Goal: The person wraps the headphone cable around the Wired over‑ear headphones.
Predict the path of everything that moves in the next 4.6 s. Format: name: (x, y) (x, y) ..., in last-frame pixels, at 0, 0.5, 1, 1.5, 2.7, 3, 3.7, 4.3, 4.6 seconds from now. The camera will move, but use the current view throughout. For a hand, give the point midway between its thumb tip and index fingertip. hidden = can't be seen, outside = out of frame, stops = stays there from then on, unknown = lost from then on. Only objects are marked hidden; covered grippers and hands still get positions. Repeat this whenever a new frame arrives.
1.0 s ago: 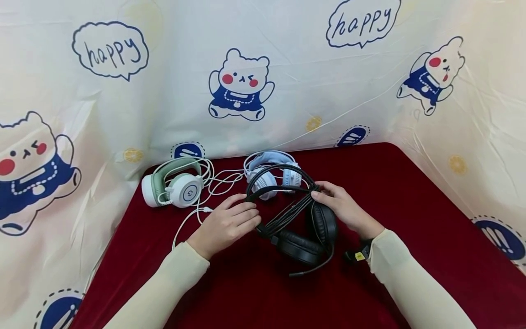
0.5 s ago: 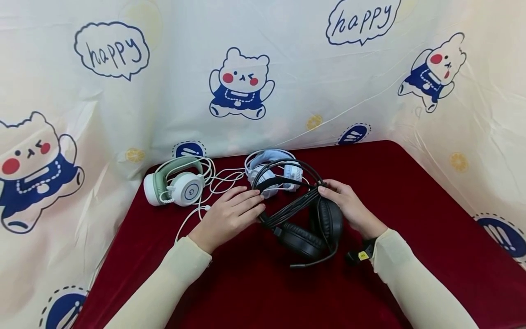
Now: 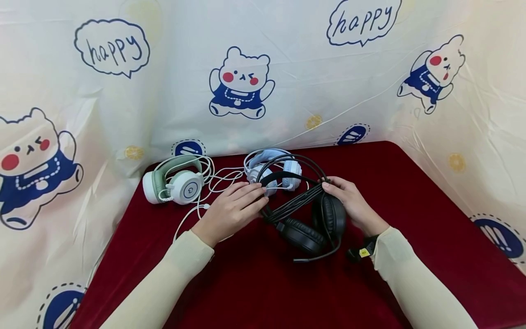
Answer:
black over-ear headphones: (302, 207) (308, 204) (320, 194) (339, 180) (367, 160) (367, 161) (365, 163) stops
left hand: (257, 207) (261, 204) (258, 194) (242, 183) (244, 167) (244, 169) (243, 167) (240, 165) (237, 161)
right hand: (315, 184) (319, 180) (331, 175) (352, 169) (379, 154) (379, 153) (377, 157) (387, 157) (389, 152)

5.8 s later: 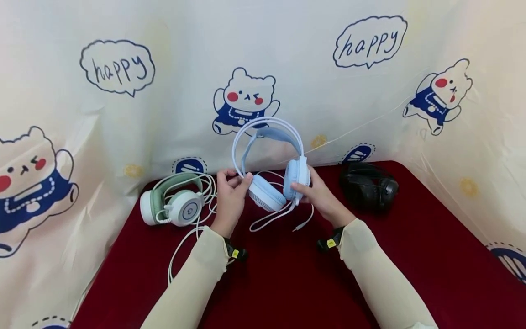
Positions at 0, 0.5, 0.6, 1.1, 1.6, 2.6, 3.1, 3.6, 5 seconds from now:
light blue over-ear headphones: (271, 166) (284, 168) (285, 171) (288, 184) (282, 172) (251, 154) (279, 178) (284, 184) (311, 200)
left hand: (234, 174) (249, 190) (252, 190) (259, 204) (257, 204) (238, 189) (251, 204) (255, 209) (274, 223)
right hand: (288, 171) (310, 156) (310, 158) (310, 163) (314, 155) (306, 182) (306, 191) (313, 192) (340, 178)

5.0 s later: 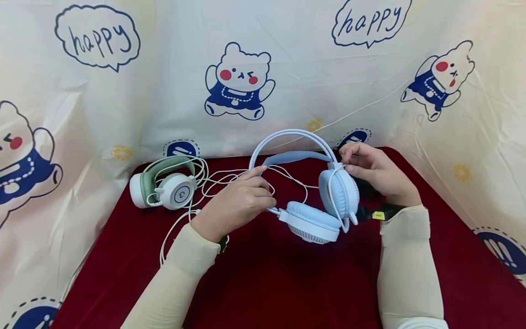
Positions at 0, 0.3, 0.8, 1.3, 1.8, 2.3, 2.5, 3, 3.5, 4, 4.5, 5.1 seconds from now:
light blue over-ear headphones: (306, 186) (312, 186) (310, 174) (301, 162) (293, 155) (285, 150) (280, 147) (271, 144) (263, 144) (258, 145) (249, 143) (251, 150)
left hand: (267, 209) (271, 211) (270, 200) (268, 194) (266, 190) (261, 184) (258, 180) (252, 177) (246, 175) (239, 172) (231, 171) (231, 174)
right hand: (336, 164) (338, 158) (337, 149) (296, 155) (281, 166) (270, 177) (262, 181) (250, 196) (244, 199) (242, 206) (246, 210) (262, 202)

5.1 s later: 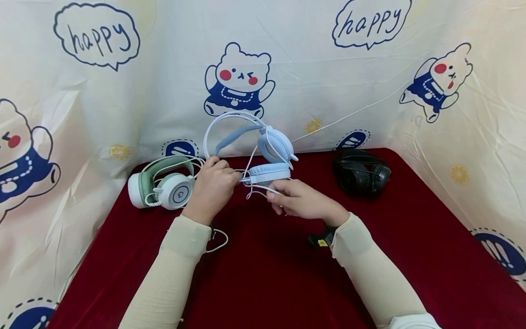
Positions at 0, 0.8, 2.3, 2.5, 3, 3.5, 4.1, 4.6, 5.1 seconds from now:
light blue over-ear headphones: (251, 151) (254, 154) (275, 165) (283, 171) (294, 184) (304, 191) (303, 182) (309, 179) (310, 174)
left hand: (230, 174) (234, 180) (246, 190) (251, 193) (261, 206) (269, 213) (268, 207) (271, 204) (272, 202)
right hand: (262, 202) (295, 188) (336, 151) (339, 149) (337, 150) (336, 151) (335, 150) (333, 149) (318, 149)

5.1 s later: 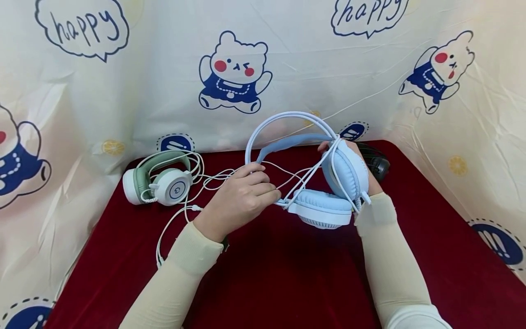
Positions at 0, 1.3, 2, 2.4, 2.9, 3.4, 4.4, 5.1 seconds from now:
light blue over-ear headphones: (309, 169) (300, 148) (287, 141) (281, 140) (277, 139) (271, 138) (261, 133) (253, 131)
left hand: (271, 198) (269, 184) (265, 179) (264, 177) (258, 175) (251, 173) (244, 166) (235, 163)
right hand: (317, 143) (291, 156) (274, 173) (262, 180) (259, 190) (252, 194) (248, 203) (253, 212)

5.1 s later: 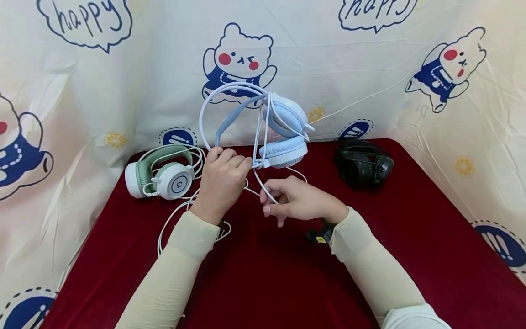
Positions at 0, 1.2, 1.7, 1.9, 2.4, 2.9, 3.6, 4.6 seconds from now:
light blue over-ear headphones: (257, 127) (268, 142) (281, 157) (284, 158) (294, 170) (300, 173) (303, 170) (311, 171)
left hand: (238, 159) (245, 170) (253, 180) (255, 182) (261, 194) (264, 198) (266, 195) (274, 197)
right hand: (256, 209) (341, 162) (352, 139) (353, 132) (348, 131) (340, 133) (333, 136) unknown

